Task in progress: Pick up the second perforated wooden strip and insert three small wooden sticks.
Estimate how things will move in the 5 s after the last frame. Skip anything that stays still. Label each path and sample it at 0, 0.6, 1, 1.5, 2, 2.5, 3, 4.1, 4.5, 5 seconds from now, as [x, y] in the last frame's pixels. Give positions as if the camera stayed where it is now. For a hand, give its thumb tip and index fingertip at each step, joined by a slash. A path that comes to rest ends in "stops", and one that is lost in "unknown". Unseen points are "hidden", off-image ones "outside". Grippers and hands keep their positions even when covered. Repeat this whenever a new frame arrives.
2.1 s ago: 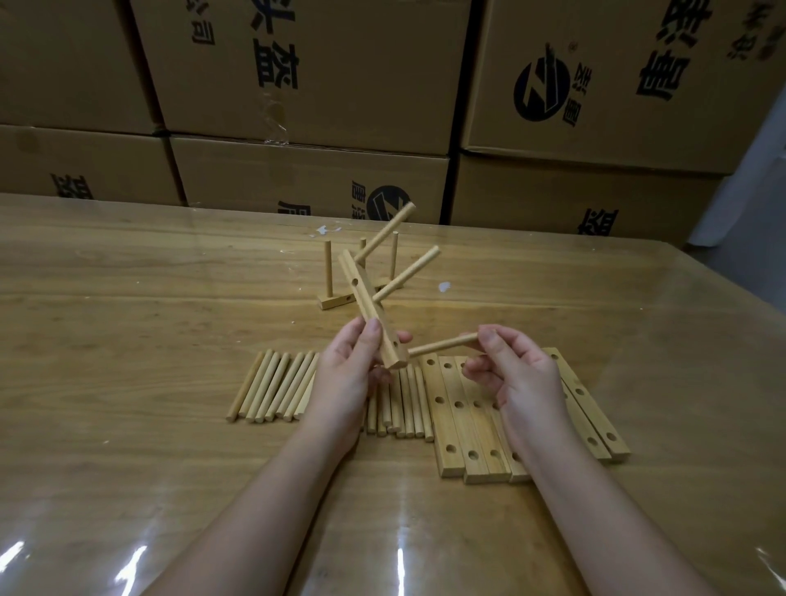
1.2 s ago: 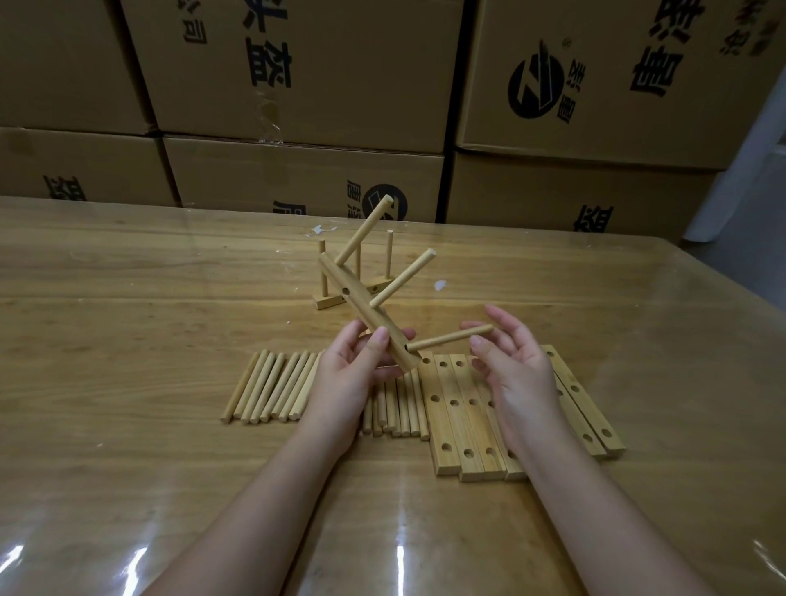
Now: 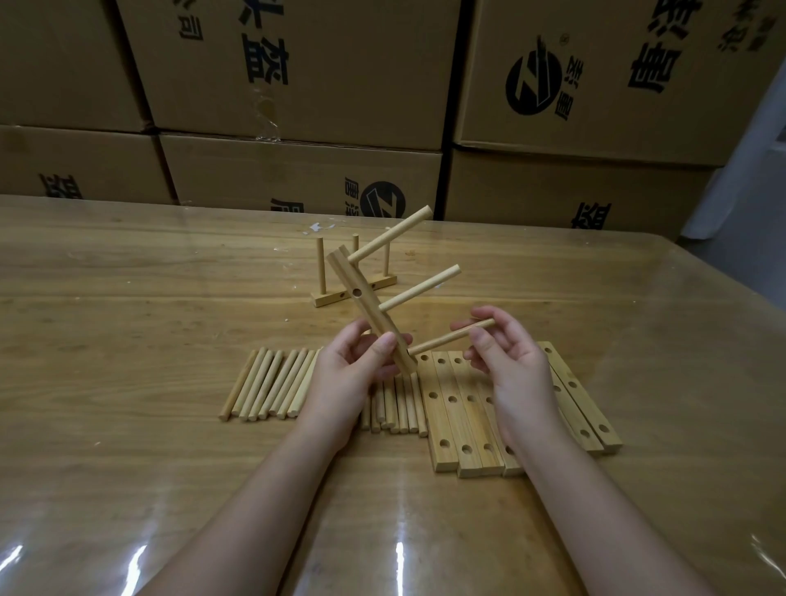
small wooden stick: [452, 335] [450, 341] [451, 343] [451, 344] [451, 341] [448, 345] [447, 345] [448, 351] [450, 351] [447, 319]
left hand: [391, 337]/[395, 316] [391, 341]/[396, 320] [392, 342]/[399, 322] [392, 343]/[399, 322] [395, 337]/[403, 322] [393, 338]/[405, 330] [390, 337]/[403, 334] [392, 341]/[403, 336] [393, 343]/[403, 328] [400, 340]/[392, 326]
right hand: [474, 330]/[470, 309] [469, 331]/[467, 318] [468, 332]/[466, 323] [464, 331]/[464, 330] [489, 316]/[470, 315] [484, 322]/[467, 331] [480, 321]/[466, 333] [481, 323]/[474, 358] [483, 323]/[477, 359] [422, 348]/[425, 338]

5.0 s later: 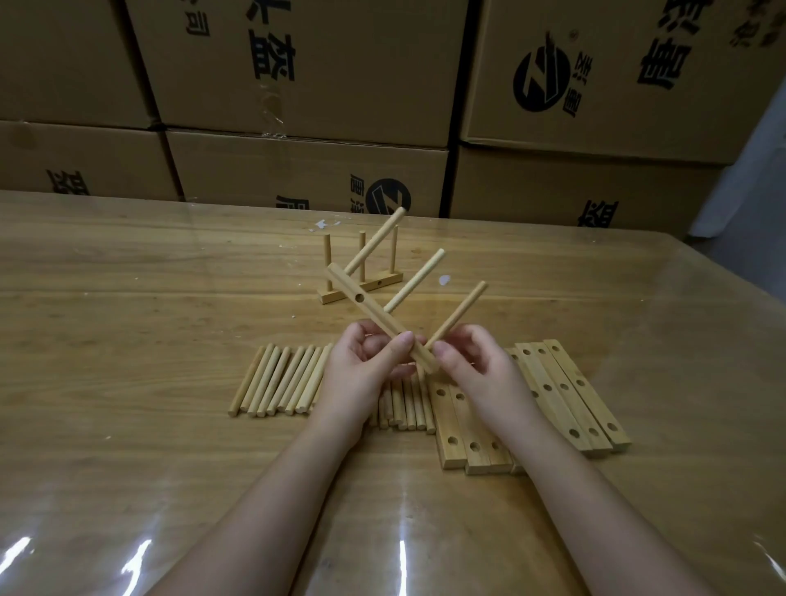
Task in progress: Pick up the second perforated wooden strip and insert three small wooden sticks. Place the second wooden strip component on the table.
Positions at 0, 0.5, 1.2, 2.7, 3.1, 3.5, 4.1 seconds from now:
perforated wooden strip with pegs: [382, 318] [405, 318] [395, 340] [400, 303] [367, 295] [370, 291] [371, 286]
small wooden stick: [456, 316] [467, 282] [442, 286] [442, 253] [395, 253] [399, 252] [400, 249]
left hand: [408, 337]/[399, 322] [361, 302]/[373, 302] [332, 298]/[350, 303] [348, 317]/[352, 304] [328, 306]/[322, 296] [329, 297]/[321, 297] [334, 292]/[326, 274]
right hand: [430, 344]/[433, 334] [470, 328]/[461, 321] [455, 331]/[447, 326] [490, 321]/[486, 308] [489, 326]/[478, 319] [484, 327]/[470, 322] [479, 331]/[461, 331]

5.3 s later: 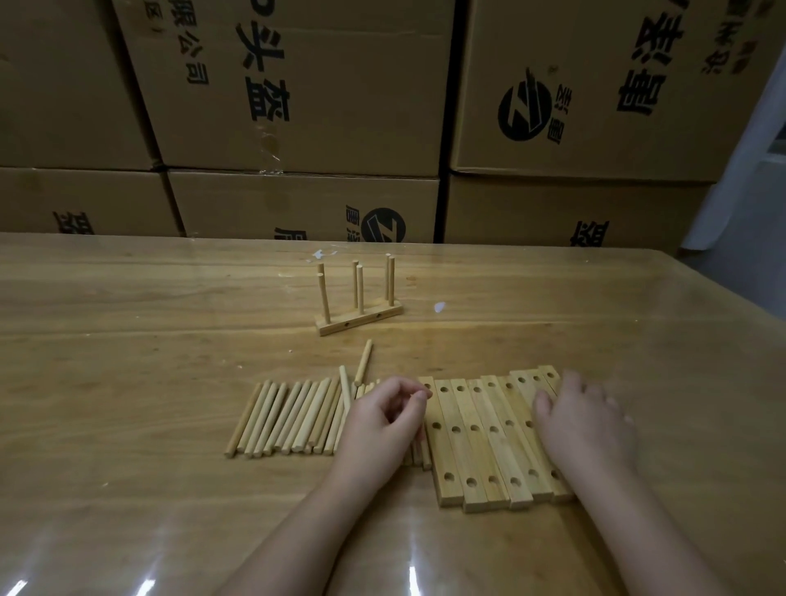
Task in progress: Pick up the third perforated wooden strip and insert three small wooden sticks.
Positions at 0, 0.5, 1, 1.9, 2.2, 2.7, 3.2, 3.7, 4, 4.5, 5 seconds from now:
perforated wooden strip: [553, 379] [553, 367] [466, 404] [442, 382] [437, 376] [388, 375] [396, 388] [365, 381] [365, 380] [396, 390] [402, 392]
small wooden stick: [346, 391] [346, 391] [346, 391] [346, 391] [346, 391] [346, 391] [346, 391] [330, 396] [321, 399] [462, 360] [462, 358]
left hand: [423, 395]/[432, 398] [423, 395]/[433, 400] [454, 413]/[453, 402] [391, 368]/[420, 376] [409, 385]/[420, 375] [389, 362]/[408, 361] [404, 365]/[427, 378] [358, 364]/[391, 377] [359, 364]/[391, 383] [388, 364]/[424, 396] [395, 365]/[425, 383]
right hand: [543, 385]/[563, 373] [534, 363]/[548, 331] [463, 378]/[463, 362] [471, 376]/[484, 354] [478, 375]/[487, 347] [410, 435]/[438, 437] [412, 394]/[403, 386] [352, 367]/[352, 366] [354, 367]/[350, 376] [461, 363]/[450, 356] [463, 356]/[451, 341]

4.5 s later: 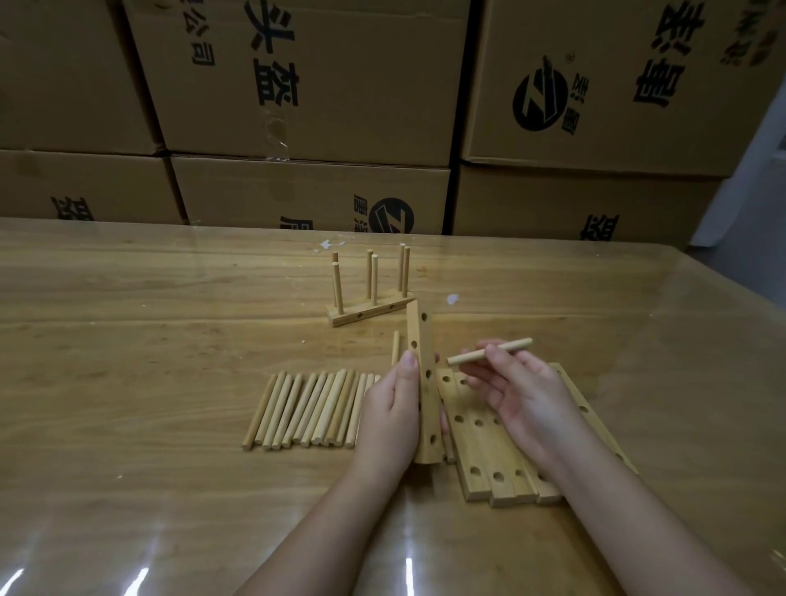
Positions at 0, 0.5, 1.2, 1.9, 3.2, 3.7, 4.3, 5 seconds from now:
perforated wooden strip: [425, 381] [429, 385] [433, 372] [439, 373] [413, 368] [420, 370] [423, 372] [376, 361]
small wooden stick: [490, 351] [495, 347] [483, 340] [507, 344] [490, 332] [491, 336] [490, 340] [396, 283]
left hand: [412, 354]/[448, 388] [418, 356]/[449, 374] [431, 357]/[454, 333] [448, 374]/[457, 337] [416, 361]/[420, 332] [423, 363]/[430, 328] [428, 362]/[437, 329] [356, 341]/[391, 357]
right hand: [486, 354]/[473, 347] [489, 347]/[475, 332] [475, 355]/[469, 329] [495, 347]/[491, 343] [525, 339]/[509, 342] [522, 341]/[502, 360] [526, 339]/[507, 367] [436, 391]/[429, 377]

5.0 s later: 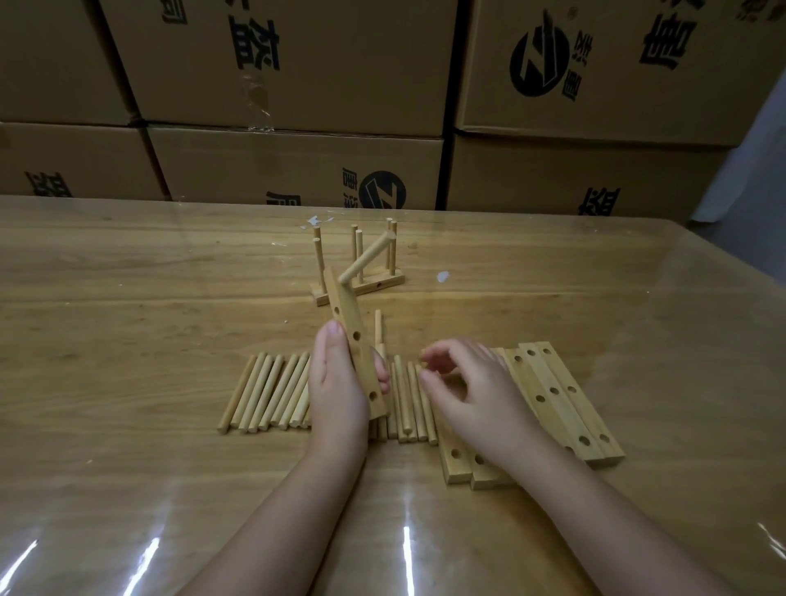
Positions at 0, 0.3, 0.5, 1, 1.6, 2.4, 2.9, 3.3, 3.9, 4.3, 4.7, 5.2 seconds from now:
perforated wooden strip: [355, 342] [363, 342] [372, 344] [373, 345] [375, 346] [383, 351] [387, 352] [389, 355] [384, 352] stops
small wooden stick: [365, 258] [379, 261] [395, 263] [392, 262] [397, 264] [430, 277] [444, 288] [447, 293] [434, 285] [426, 282] stops
small wooden stick: hidden [403, 396] [404, 393] [426, 347] [456, 334] [437, 352] [438, 350] [441, 353] [436, 347] stops
left hand: [333, 322]/[371, 338] [340, 322]/[375, 343] [350, 322]/[385, 341] [352, 323]/[389, 336] [354, 322]/[391, 339] [369, 323]/[394, 344] [383, 330]/[395, 345] [388, 333]/[393, 347] [374, 327]/[395, 346] stops
right hand: [418, 373]/[411, 358] [385, 432]/[386, 362] [387, 424]/[388, 382] [421, 367]/[426, 355] [463, 333]/[457, 322] [429, 357]/[424, 346] [432, 355]/[429, 340] [428, 359]/[423, 346] [460, 327]/[454, 327] [468, 330]/[459, 356] [470, 333]/[461, 362] [470, 330]/[464, 364]

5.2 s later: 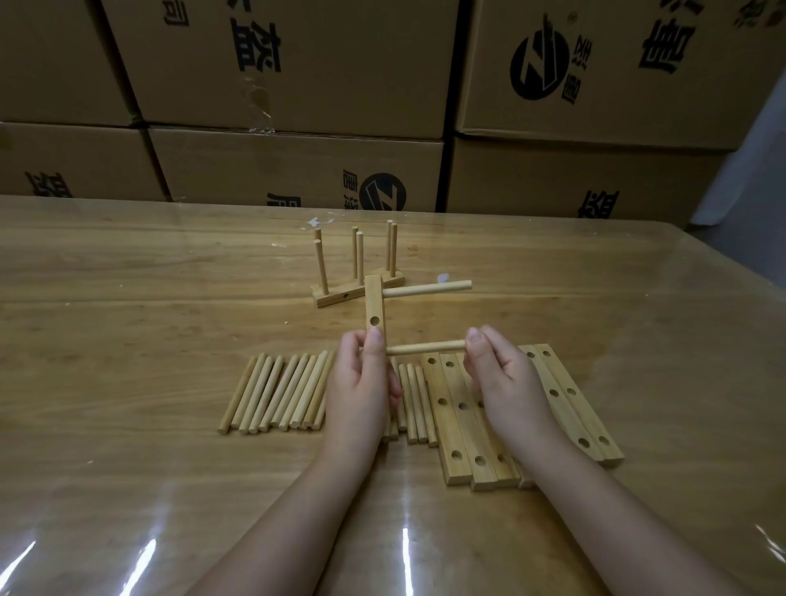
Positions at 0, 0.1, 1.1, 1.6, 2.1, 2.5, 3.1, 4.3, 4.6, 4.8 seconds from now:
perforated wooden strip: [379, 354] [381, 355] [353, 348] [356, 349] [353, 348] [353, 349] [351, 349] [341, 347] stops
small wooden stick: [427, 289] [428, 286] [363, 264] [367, 265] [358, 264] [360, 264] [348, 264] stops
small wooden stick: [431, 347] [432, 345] [390, 321] [393, 322] [384, 322] [384, 322] [375, 318] stops
small wooden stick: hidden hidden [399, 407] [400, 407] [410, 382] [428, 324] [444, 357] [418, 370] [417, 372] [413, 377]
left hand: [376, 329]/[392, 347] [373, 328]/[394, 349] [327, 327]/[365, 346] [330, 326]/[368, 345] [327, 328]/[369, 349] [323, 330]/[368, 348] [322, 330]/[365, 345] [316, 325]/[351, 334] [310, 326]/[346, 335] [309, 326]/[345, 335]
right hand: [470, 332]/[464, 366] [475, 328]/[457, 362] [383, 445]/[374, 392] [389, 432]/[379, 407] [413, 396]/[397, 388] [455, 339]/[454, 333] [452, 341]/[446, 332] [425, 368]/[422, 361] [424, 368]/[413, 362] [421, 371]/[410, 364]

